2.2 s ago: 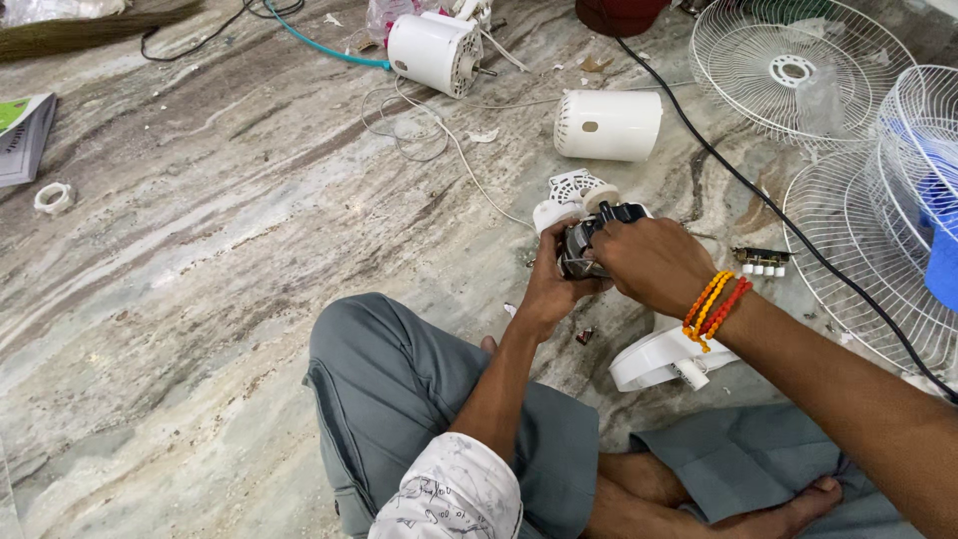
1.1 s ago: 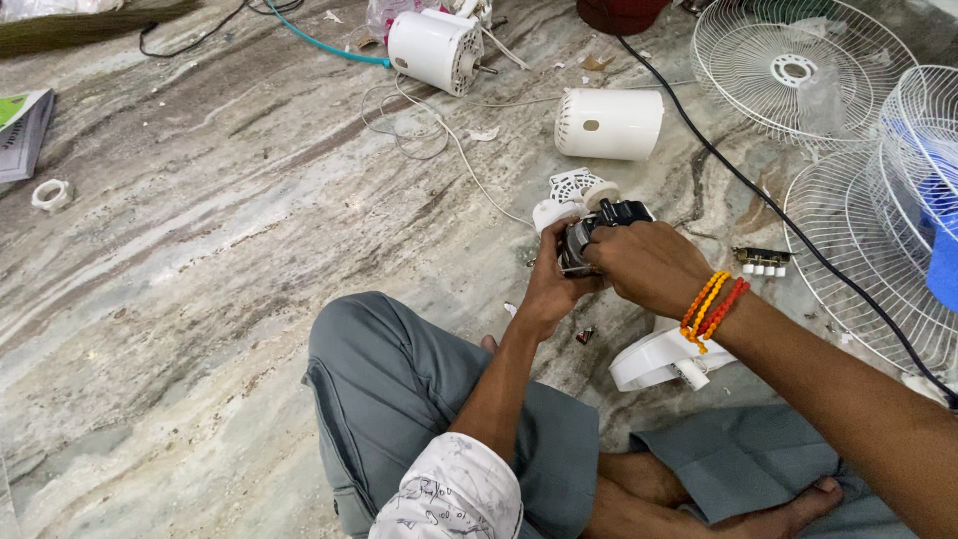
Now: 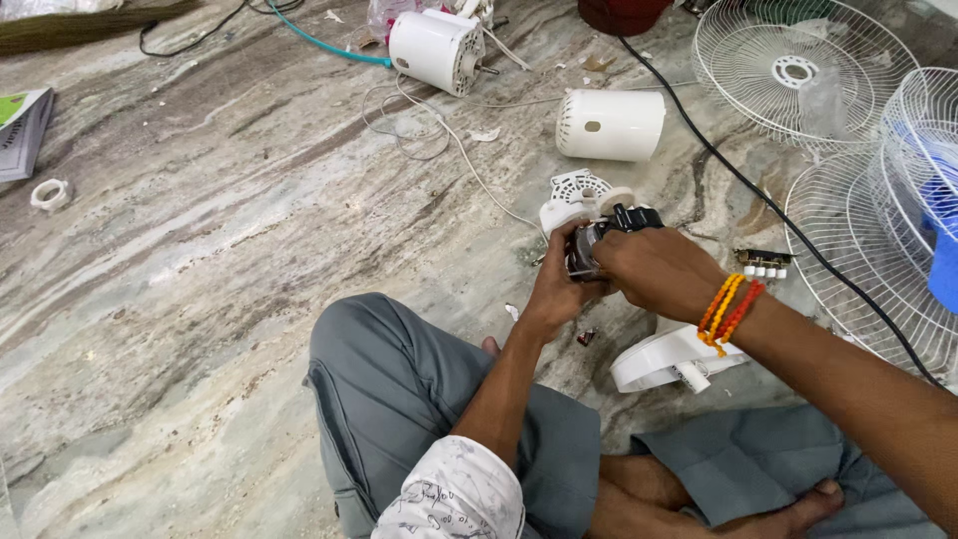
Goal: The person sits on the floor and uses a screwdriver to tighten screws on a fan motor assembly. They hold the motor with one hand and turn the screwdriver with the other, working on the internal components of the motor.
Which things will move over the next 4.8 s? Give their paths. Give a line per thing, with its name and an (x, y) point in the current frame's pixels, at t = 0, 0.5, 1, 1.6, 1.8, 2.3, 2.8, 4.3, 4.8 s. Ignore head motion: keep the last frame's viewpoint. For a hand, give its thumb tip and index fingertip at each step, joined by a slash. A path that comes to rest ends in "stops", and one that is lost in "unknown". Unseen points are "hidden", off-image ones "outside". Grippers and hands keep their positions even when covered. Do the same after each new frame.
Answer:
yellow-handled screwdriver: hidden (638, 237) (639, 243) (637, 239) (634, 239) (615, 246) (622, 243) (634, 254) (620, 259)
right hand: (617, 269)/(614, 261) (643, 261)/(627, 232) (649, 257)/(642, 233) (640, 256)/(640, 230) (638, 257)/(638, 230) (628, 242)/(639, 236) (654, 228)/(638, 225) (634, 268)/(654, 240) (635, 256)/(659, 246)

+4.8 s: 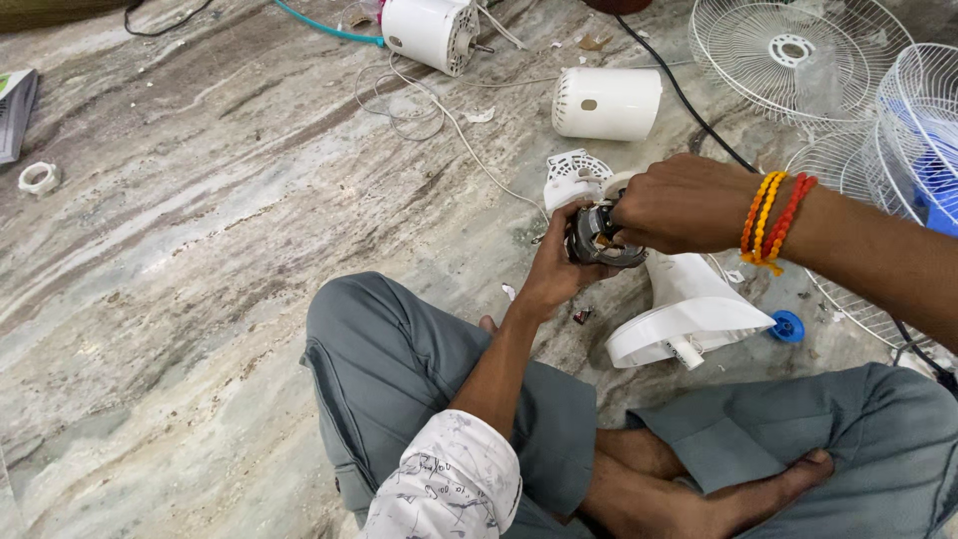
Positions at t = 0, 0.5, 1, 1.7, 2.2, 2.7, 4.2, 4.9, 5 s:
yellow-handled screwdriver: (617, 240) (614, 237) (614, 235) (625, 232) (626, 227) (629, 214) stops
right hand: (632, 236)/(655, 227) (629, 233)/(657, 229) (630, 228)/(653, 223) (634, 247)/(626, 208) (619, 242)/(637, 202) (610, 230)/(631, 197) (653, 202)/(645, 155) (642, 190)/(646, 164) (651, 184)/(646, 160)

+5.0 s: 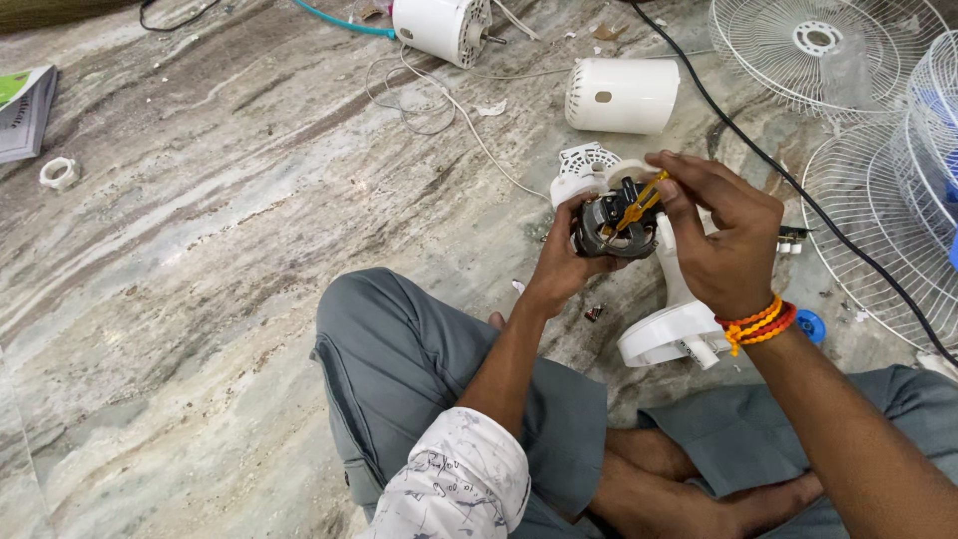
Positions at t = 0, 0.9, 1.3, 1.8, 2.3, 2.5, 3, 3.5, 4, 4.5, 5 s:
right hand: (662, 181)/(656, 156) (645, 187)/(649, 162) (640, 187)/(650, 173) (649, 185)/(648, 159) (639, 195)/(649, 167) (664, 192)/(656, 167) (648, 188)/(643, 167) (645, 175)/(664, 165) (640, 190)/(647, 161) stops

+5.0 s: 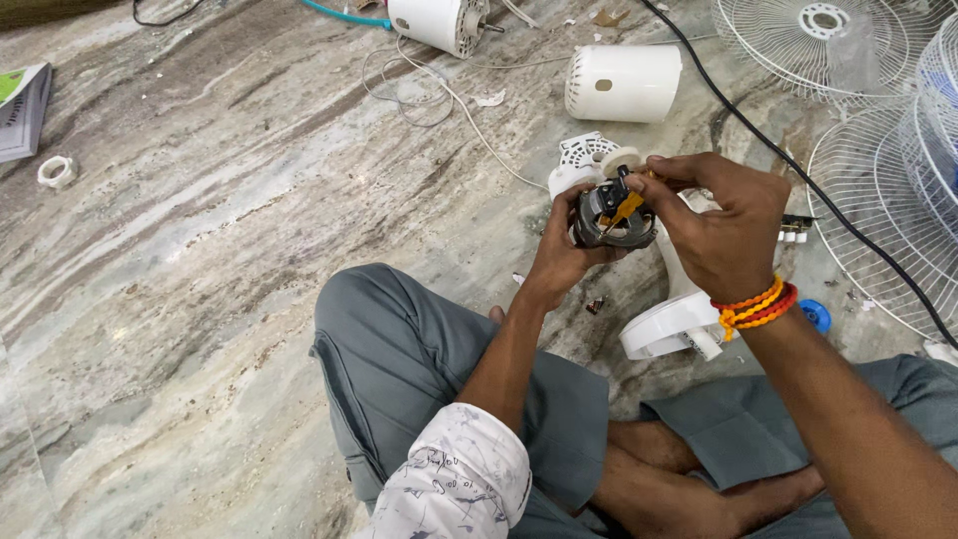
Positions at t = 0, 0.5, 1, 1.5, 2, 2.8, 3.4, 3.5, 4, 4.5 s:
right hand: (637, 178)/(650, 162) (640, 186)/(633, 156) (637, 178)/(636, 146) (631, 187)/(638, 161) (642, 195)/(631, 134) (625, 196)/(610, 149) (632, 184)/(632, 159) (629, 181)/(636, 166) (646, 195)/(630, 154) (630, 213)/(638, 188)

